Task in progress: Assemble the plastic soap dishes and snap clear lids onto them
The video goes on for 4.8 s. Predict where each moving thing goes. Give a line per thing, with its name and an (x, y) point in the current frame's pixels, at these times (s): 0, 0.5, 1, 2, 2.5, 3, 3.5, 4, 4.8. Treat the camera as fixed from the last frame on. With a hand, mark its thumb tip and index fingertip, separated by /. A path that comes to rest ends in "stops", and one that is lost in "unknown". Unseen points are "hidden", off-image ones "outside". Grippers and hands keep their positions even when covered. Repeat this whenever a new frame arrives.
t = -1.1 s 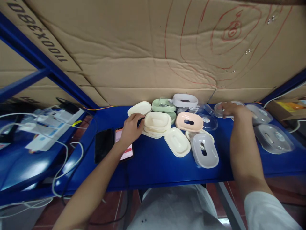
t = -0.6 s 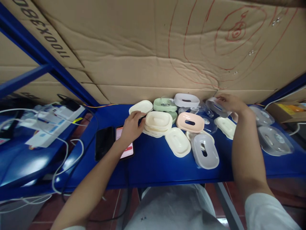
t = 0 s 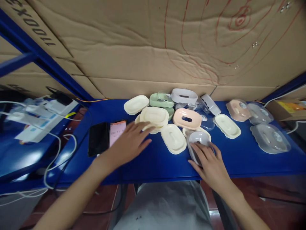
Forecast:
gray slotted soap dish insert: (199, 145) (195, 147) (172, 156) (170, 156) (169, 155) (171, 157) (170, 159) (170, 159) (169, 155)
cream soap dish base: (174, 139) (175, 161) (172, 160) (169, 158) (168, 157) (169, 158) hidden hidden hidden
clear plastic lid with sticker: hidden hidden hidden hidden (208, 112) (212, 126) (169, 154) (169, 156) (168, 153)
left hand: (150, 139)/(156, 129) (176, 179)/(185, 171) (163, 171)/(169, 164) (165, 170)/(166, 164) (164, 170)/(166, 164) (163, 171)/(165, 161) (163, 171)/(163, 156) (164, 171)/(163, 159) (164, 167)/(163, 149)
right hand: (191, 160)/(191, 145) (201, 167)/(198, 157) (178, 177)/(166, 170) (198, 109)/(200, 100) (205, 109)/(206, 105) (212, 137)/(216, 128) (184, 173)/(178, 170) (180, 171)/(173, 165) (181, 171)/(179, 152)

